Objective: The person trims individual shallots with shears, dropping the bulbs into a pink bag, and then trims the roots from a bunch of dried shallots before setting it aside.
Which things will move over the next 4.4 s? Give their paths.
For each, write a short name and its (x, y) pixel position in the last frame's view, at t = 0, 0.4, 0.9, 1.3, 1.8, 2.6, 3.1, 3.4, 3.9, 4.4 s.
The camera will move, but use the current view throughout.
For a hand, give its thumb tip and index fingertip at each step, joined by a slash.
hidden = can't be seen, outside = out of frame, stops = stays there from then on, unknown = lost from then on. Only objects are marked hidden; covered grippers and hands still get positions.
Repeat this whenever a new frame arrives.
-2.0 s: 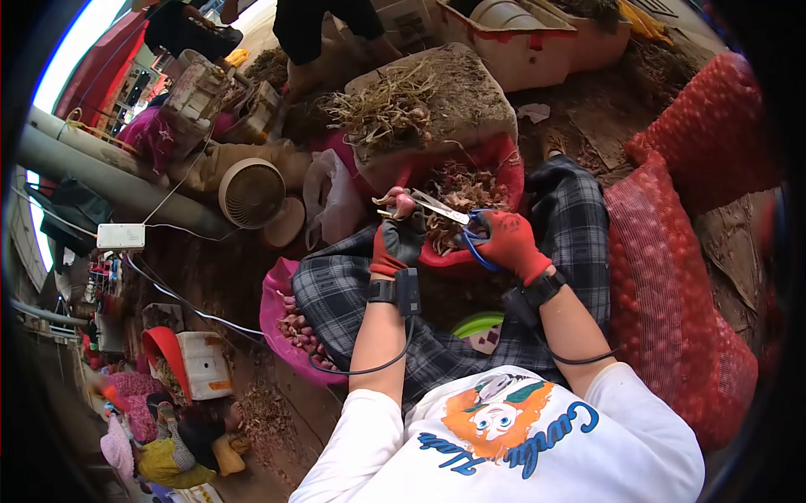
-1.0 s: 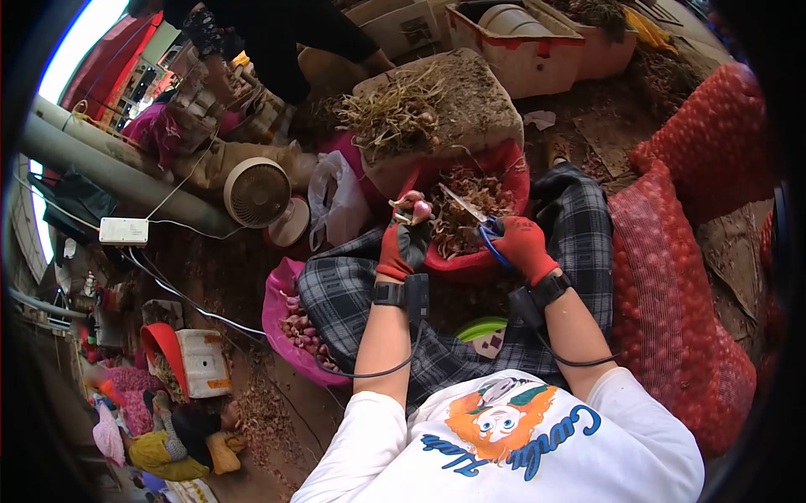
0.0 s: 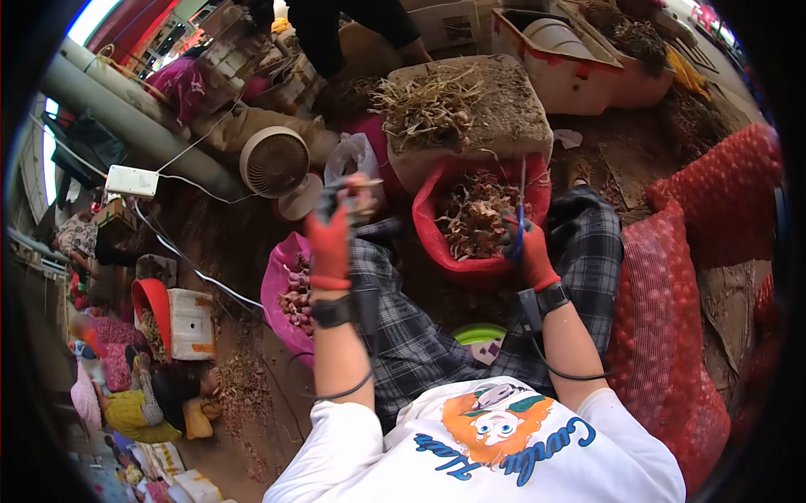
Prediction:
blue-handled shears: (520, 214) (513, 194) (522, 138) (515, 124) (464, 137) (436, 123) (457, 120) (487, 127) (478, 151) (482, 161)
small cluster of purple shallots: (360, 192) (295, 300) hidden hidden hidden hidden hidden hidden hidden hidden
bunch of dried shallots with stalks: (431, 109) (431, 109) (431, 109) (435, 105) (428, 105) (418, 101) (444, 89) (468, 94) stops
shallot cluster with dry skin and roots: hidden hidden hidden hidden hidden hidden (411, 148) (429, 156) (421, 158) (413, 155)
left hand: (346, 196)/(351, 187) (300, 305)/(289, 298) (447, 147)/(453, 151) (439, 136)/(439, 140) (428, 151)/(431, 145) (369, 139)/(377, 135) (395, 137)/(400, 137) (417, 151)/(423, 149) (411, 147)/(421, 146) (402, 142)/(419, 148)
right hand: (508, 219)/(504, 223) (510, 203)/(500, 203) (517, 143)/(513, 153) (511, 133)/(505, 143) (460, 153)/(463, 142) (441, 133)/(444, 142) (455, 121)/(475, 120) (485, 135)/(507, 132) (480, 154)/(485, 174) (483, 165)/(485, 181)

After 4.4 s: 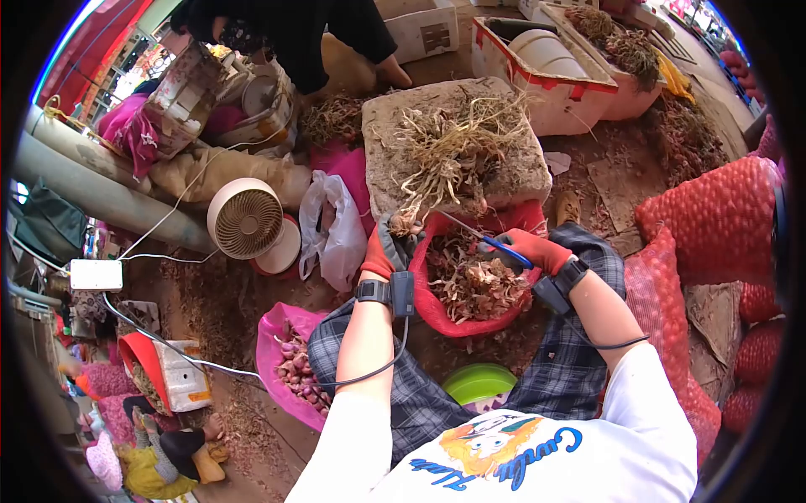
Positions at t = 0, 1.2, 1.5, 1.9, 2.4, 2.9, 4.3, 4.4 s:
blue-handled shears: (486, 240) (480, 233) (496, 228) (484, 235) (478, 233) (481, 225) (512, 259) (511, 264)
shallot cluster with dry skin and roots: (404, 225) (411, 229) (415, 240) (420, 240) (430, 241) (441, 279) (476, 283) (478, 282)
left hand: (391, 210)/(411, 216) (399, 215)/(408, 217) (416, 236)/(408, 228) (421, 240)/(413, 230) (423, 240)/(425, 232) (432, 281)/(437, 268) (468, 281)/(471, 267) (465, 278)/(468, 267)
right hand: (489, 249)/(488, 260) (477, 244)/(486, 248) (493, 241)/(510, 239) (484, 243)/(510, 255) (478, 240)/(492, 232) (474, 235)/(481, 235) (501, 276)/(496, 270) (499, 282)/(493, 278)

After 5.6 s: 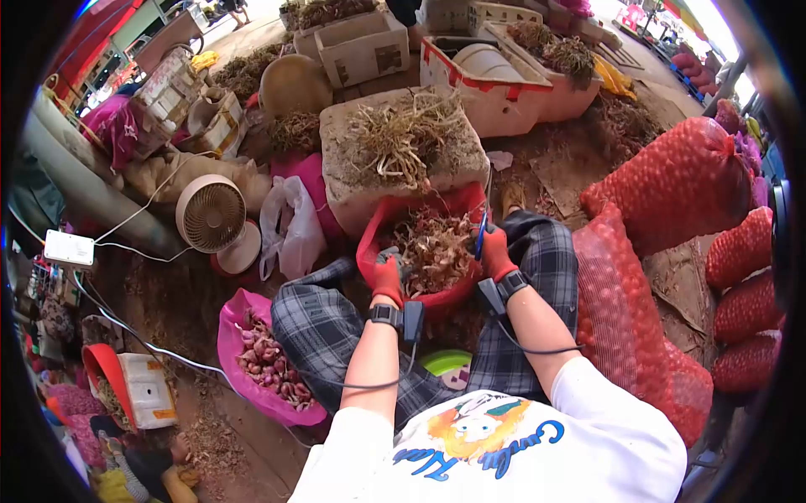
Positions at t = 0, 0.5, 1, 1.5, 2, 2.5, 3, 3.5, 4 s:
blue-handled shears: (484, 220) (452, 145) (436, 230) (448, 226) (436, 238) (433, 234) (459, 219) (440, 228) (444, 227)
shallot cluster with dry skin and roots: (395, 258) (394, 245) (412, 248) (396, 249) (421, 247) (413, 250) (422, 238) (422, 241) (419, 235)
left hand: (392, 252)/(394, 249) (393, 242)/(392, 234) (421, 247)/(421, 239) (394, 240)/(398, 240) (419, 243)/(421, 242) (416, 252)/(413, 249) (403, 239)/(418, 236) (426, 247)/(425, 241) (419, 237)/(421, 230)
right hand: (473, 225)/(471, 231) (446, 152)/(456, 153) (433, 244)/(431, 245) (440, 235)/(438, 234) (430, 251)/(432, 249) (428, 254)/(434, 246) (449, 236)/(448, 233) (434, 242)/(432, 240) (431, 245)/(428, 235)

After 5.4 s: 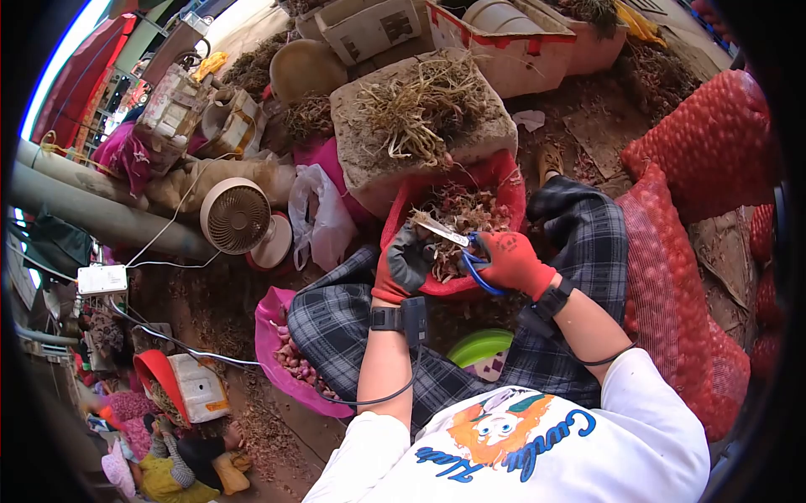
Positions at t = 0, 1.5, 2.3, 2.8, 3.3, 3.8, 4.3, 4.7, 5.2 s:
blue-handled shears: (463, 241) (464, 246) (459, 244) (463, 244) (461, 224) (452, 233) (455, 224) (462, 213) (464, 211)
shallot cluster with dry skin and roots: (419, 223) (412, 214) (418, 223) (408, 218) (438, 241) (436, 245) (440, 237) (443, 224) (447, 232)
left hand: (409, 231)/(416, 221) (417, 229)/(409, 210) (415, 226)/(411, 215) (407, 228)/(403, 213) (440, 235)/(442, 228) (425, 241)/(432, 238) (430, 238)/(430, 231) (429, 225)/(441, 216) (447, 236)/(446, 222)
right hand: (471, 262)/(480, 248) (464, 263)/(465, 266) (457, 262)/(473, 255) (463, 264)/(477, 252) (459, 241)/(452, 239) (449, 253)/(444, 250) (452, 244)/(445, 240) (459, 231)/(450, 230) (458, 229)/(450, 227)

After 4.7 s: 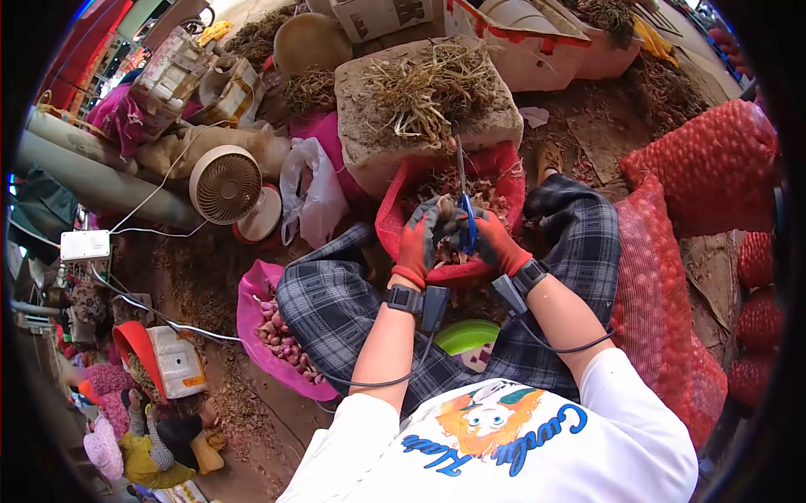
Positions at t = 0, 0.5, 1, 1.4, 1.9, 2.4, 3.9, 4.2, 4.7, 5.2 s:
blue-handled shears: (465, 199) (468, 196) (464, 203) (466, 201) (457, 204) (450, 214) (467, 222) stops
shallot cluster with dry skin and roots: (445, 207) (448, 216) (452, 215) (453, 218) (439, 224) (422, 210) (409, 198) stops
left hand: (430, 207)/(443, 199) (447, 220)/(447, 206) (447, 228)/(447, 212) (447, 223)/(453, 212) (435, 218)/(441, 211) (420, 210)/(423, 197) (400, 204)/(400, 185) (404, 204)/(402, 188) (410, 206)/(410, 190) (409, 206)/(401, 186)
right hand: (461, 216)/(451, 215) (460, 214)/(452, 212) (459, 220)/(463, 212) (463, 220)/(470, 214) (450, 222)/(449, 218) (447, 234)/(465, 220) (462, 242)/(479, 231) (461, 239)/(484, 221) (458, 239)/(479, 227) (464, 241)/(480, 229)

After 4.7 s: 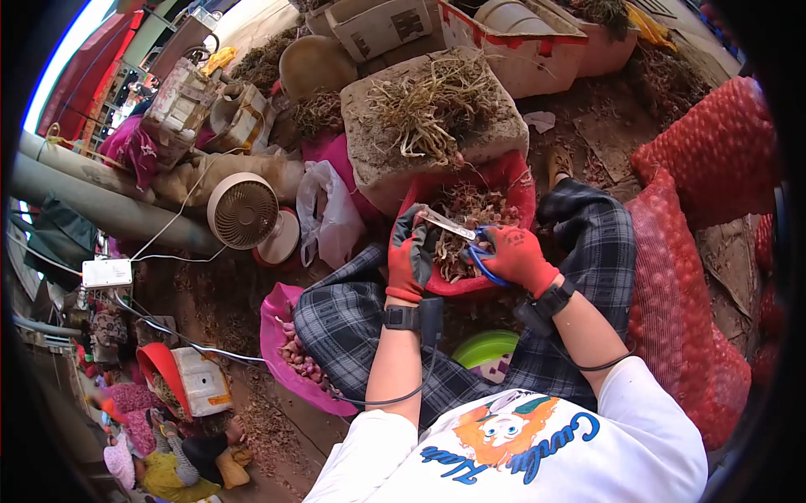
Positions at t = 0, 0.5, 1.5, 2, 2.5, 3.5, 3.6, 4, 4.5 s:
blue-handled shears: (471, 235) (474, 236) (476, 232) (481, 230) (483, 226) (483, 204) (485, 200) (470, 210) (463, 212)
shallot cluster with dry skin and roots: (422, 216) (419, 216) (422, 218) (421, 218) (414, 216) (461, 224) (460, 217) (461, 221) (451, 221)
left hand: (420, 225)/(418, 209) (419, 225)/(410, 206) (415, 220)/(414, 207) (412, 222)/(413, 210) (401, 223)/(408, 210) (463, 237)/(446, 207) (455, 233)/(445, 207) (456, 224)/(463, 215) (449, 230)/(458, 224)
right hand: (469, 254)/(489, 240) (474, 256)/(490, 242) (474, 251)/(493, 243) (481, 251)/(500, 241) (479, 252)/(496, 242) (474, 222)/(463, 220) (473, 217)/(460, 211) (466, 236)/(463, 224) (464, 240)/(470, 222)

